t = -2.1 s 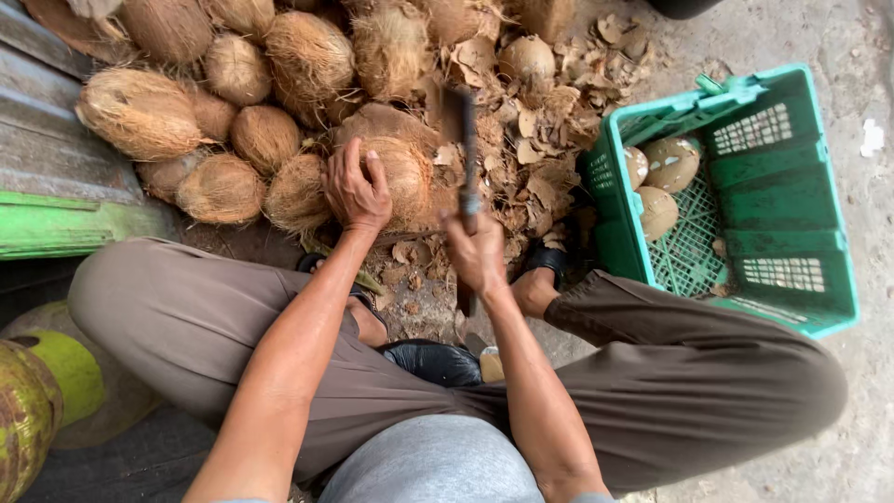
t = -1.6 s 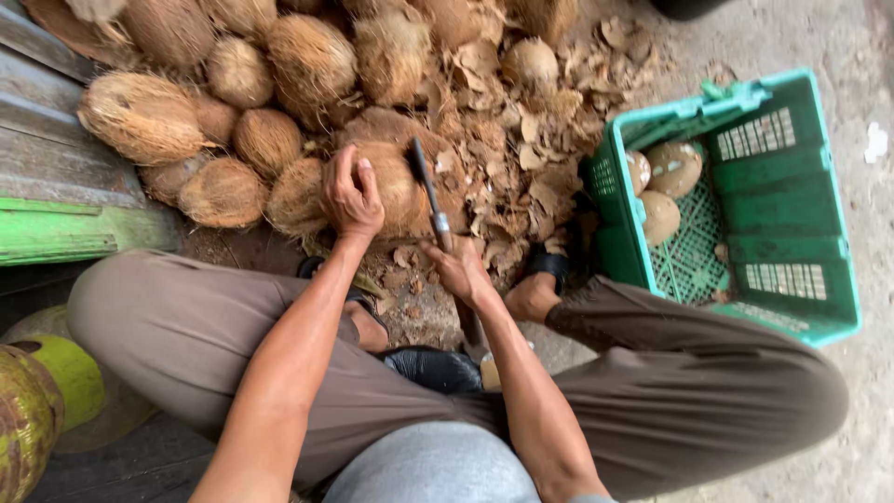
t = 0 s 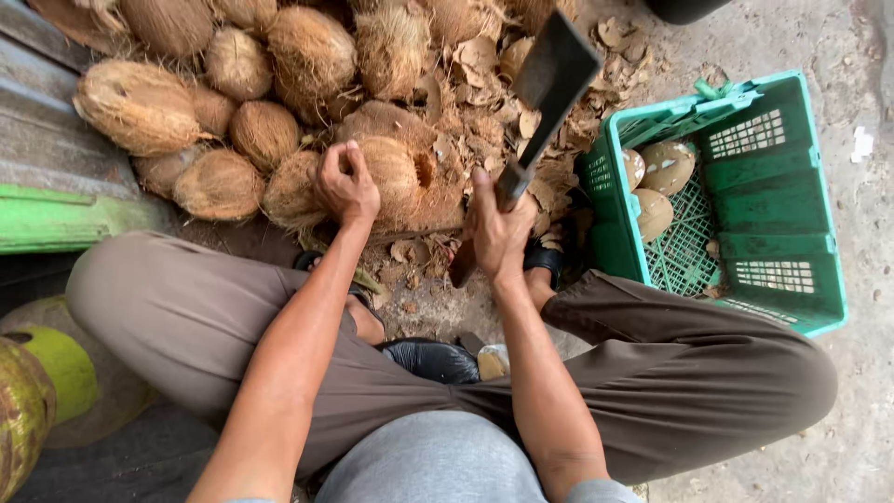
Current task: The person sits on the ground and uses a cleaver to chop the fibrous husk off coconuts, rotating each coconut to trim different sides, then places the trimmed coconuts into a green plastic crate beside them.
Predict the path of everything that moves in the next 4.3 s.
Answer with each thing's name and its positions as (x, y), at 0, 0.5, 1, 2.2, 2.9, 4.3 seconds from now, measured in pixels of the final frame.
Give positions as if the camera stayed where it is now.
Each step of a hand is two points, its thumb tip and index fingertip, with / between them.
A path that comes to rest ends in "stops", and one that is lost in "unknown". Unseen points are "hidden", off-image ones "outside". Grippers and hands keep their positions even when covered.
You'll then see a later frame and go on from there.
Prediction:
wooden-handled cleaver: (514, 179) (433, 229) (442, 223) (457, 199) (440, 202) (447, 198)
brown coconut: (380, 182) (372, 183) (375, 162) (360, 149) (356, 167) (346, 167)
left hand: (352, 141)/(354, 154) (351, 142)/(312, 179) (396, 154)/(326, 103) (359, 136)/(310, 126) (384, 154)/(297, 143) (341, 142)/(290, 144)
right hand: (482, 185)/(476, 214) (423, 239)/(421, 242) (419, 234)/(428, 249) (443, 215)/(452, 222) (389, 197)/(409, 181) (458, 239)/(465, 199)

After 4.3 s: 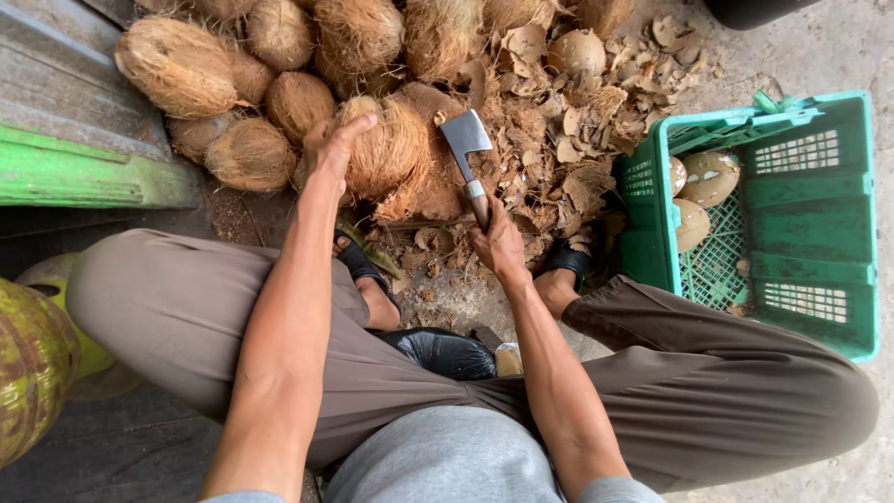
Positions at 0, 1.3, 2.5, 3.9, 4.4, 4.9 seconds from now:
wooden-handled cleaver: (475, 189) (515, 159) (488, 181) (493, 169) (459, 189) (568, 119)
brown coconut: (377, 148) (420, 139) (422, 145) (426, 147) (412, 154) (415, 143)
left hand: (376, 122)/(323, 119) (408, 105)/(396, 103) (406, 118)/(396, 114) (410, 119)/(404, 114) (409, 124)/(402, 124) (401, 121)/(374, 122)
right hand: (481, 232)/(493, 191) (496, 193)/(496, 207) (469, 187)/(464, 197) (464, 208)/(471, 203) (439, 217)/(448, 237) (524, 153)/(518, 167)

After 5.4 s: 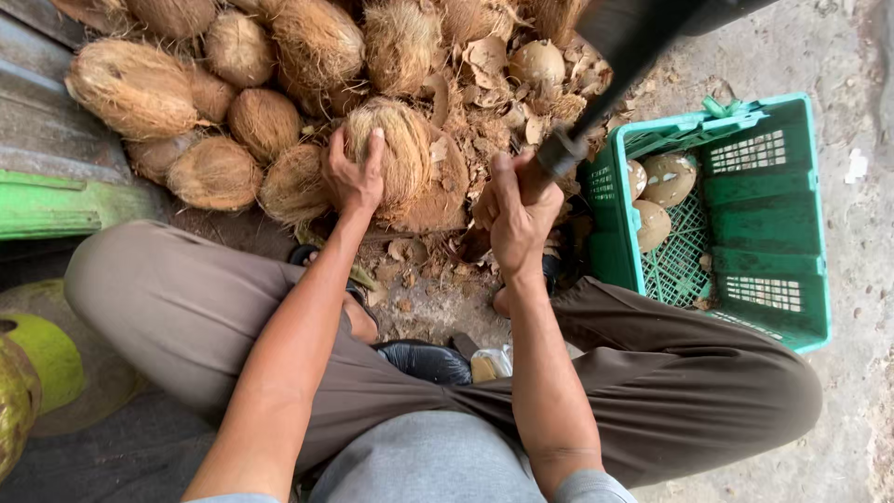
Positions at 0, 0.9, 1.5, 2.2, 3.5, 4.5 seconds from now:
wooden-handled cleaver: (559, 152) (544, 145) (450, 202) (480, 172) (435, 206) (464, 183)
brown coconut: (386, 155) (392, 154) (388, 154) (386, 159) (374, 154) (361, 154)
left hand: (378, 134)/(343, 126) (387, 141)/(363, 126) (428, 148)/(367, 116) (401, 154)/(368, 115) (390, 142)/(329, 118) (360, 136)/(303, 143)
right hand: (498, 179)/(491, 208) (497, 182)/(495, 200) (431, 226)/(442, 236) (459, 197)/(462, 214) (415, 233)/(423, 247) (435, 216)/(442, 231)

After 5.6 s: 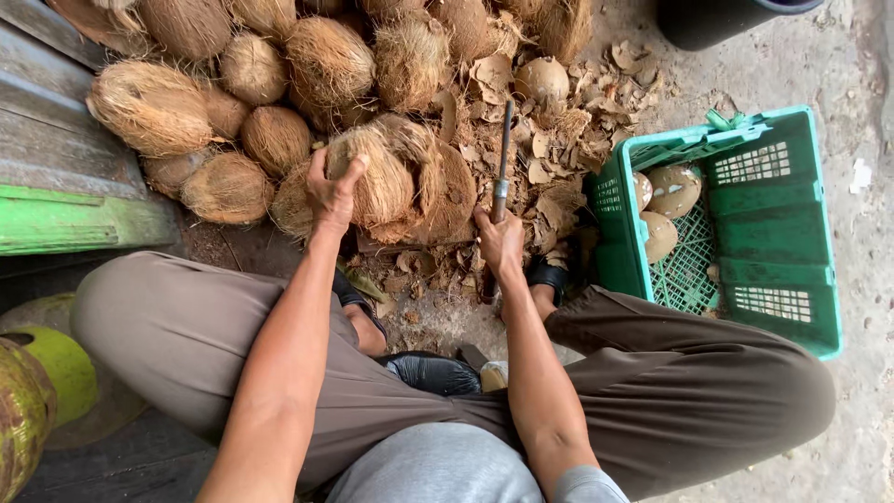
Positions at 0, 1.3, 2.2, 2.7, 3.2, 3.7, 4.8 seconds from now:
wooden-handled cleaver: (500, 189) (486, 194) (486, 194) (486, 194) (486, 194) (487, 195) (557, 132)
brown coconut: (369, 175) (374, 155) (371, 156) (365, 172) (375, 179) (377, 177) (393, 167)
clump of coconut husk: (426, 168) (395, 248) (595, 345) (535, 316) hidden hidden hidden
left hand: (360, 163)/(342, 152) (390, 137)/(351, 126) (385, 143)/(355, 120) (372, 151)/(345, 127) (378, 156)/(357, 135) (403, 164)/(329, 140) (343, 110)/(365, 136)
right hand: (479, 206)/(485, 224) (401, 261)/(405, 237) (620, 312)/(618, 307) (539, 323)/(541, 272) outside (475, 223)/(505, 204) (520, 182)/(511, 180)

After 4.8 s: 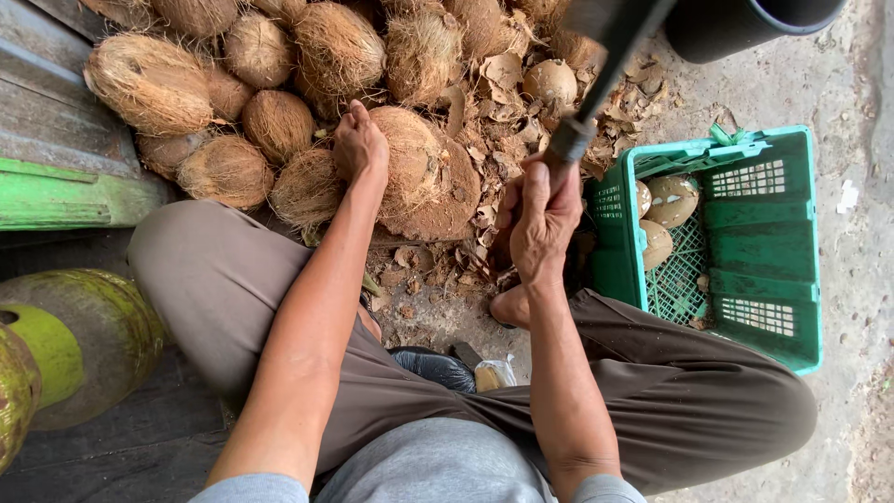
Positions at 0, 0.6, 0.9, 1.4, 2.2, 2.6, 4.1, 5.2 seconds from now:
wooden-handled cleaver: (570, 138) (545, 188) (520, 154) (554, 152) (441, 215) (438, 201) (499, 176) (536, 172)
brown coconut: (395, 159) (396, 162) (389, 161) (393, 164) (380, 169) (375, 170) (388, 158) (381, 157)
left hand: (348, 99)/(369, 127) (355, 105)/(369, 127) (358, 110)/(370, 134) (378, 112)/(381, 132) (363, 114)/(362, 135) (394, 150)/(354, 121) (411, 135)/(382, 112) (390, 142)/(362, 106)
right hand: (527, 184)/(518, 182) (488, 199)/(481, 213) (487, 190)/(486, 218) (498, 188)/(497, 213) (417, 238)/(423, 246) (424, 231)/(436, 235) (470, 205)/(476, 225) (469, 202)/(470, 226)

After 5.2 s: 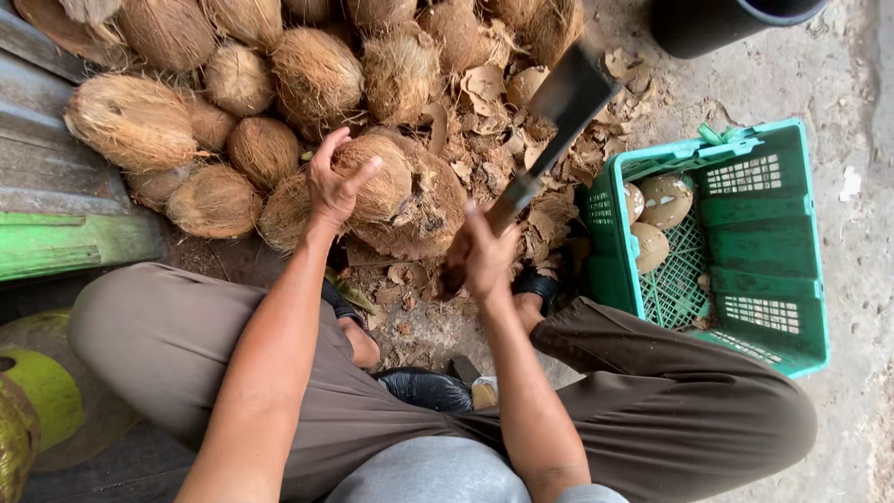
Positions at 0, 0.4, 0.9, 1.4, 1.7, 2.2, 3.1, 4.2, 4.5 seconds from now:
wooden-handled cleaver: (521, 187) (447, 206) (467, 191) (494, 194) (448, 210) (434, 221) (487, 198) (441, 231) (440, 222)
brown coconut: (369, 177) (365, 178) (358, 177) (367, 181) (370, 184) (351, 188) (373, 185) (355, 186) (351, 179)
left hand: (376, 163)/(347, 127) (381, 158)/(353, 123) (358, 153)/(312, 146) (370, 163)/(323, 154) (380, 168)/(332, 146) (347, 177)/(320, 148) (387, 163)/(348, 147) (338, 153)/(337, 168) (332, 141)/(329, 155)
right hand: (458, 218)/(461, 242) (429, 239)/(437, 255) (440, 225)/(450, 246) (445, 223)/(449, 246) (433, 238)/(443, 257) (419, 252)/(423, 265) (443, 226)/(451, 247) (431, 252)/(439, 263) (435, 251)/(449, 270)

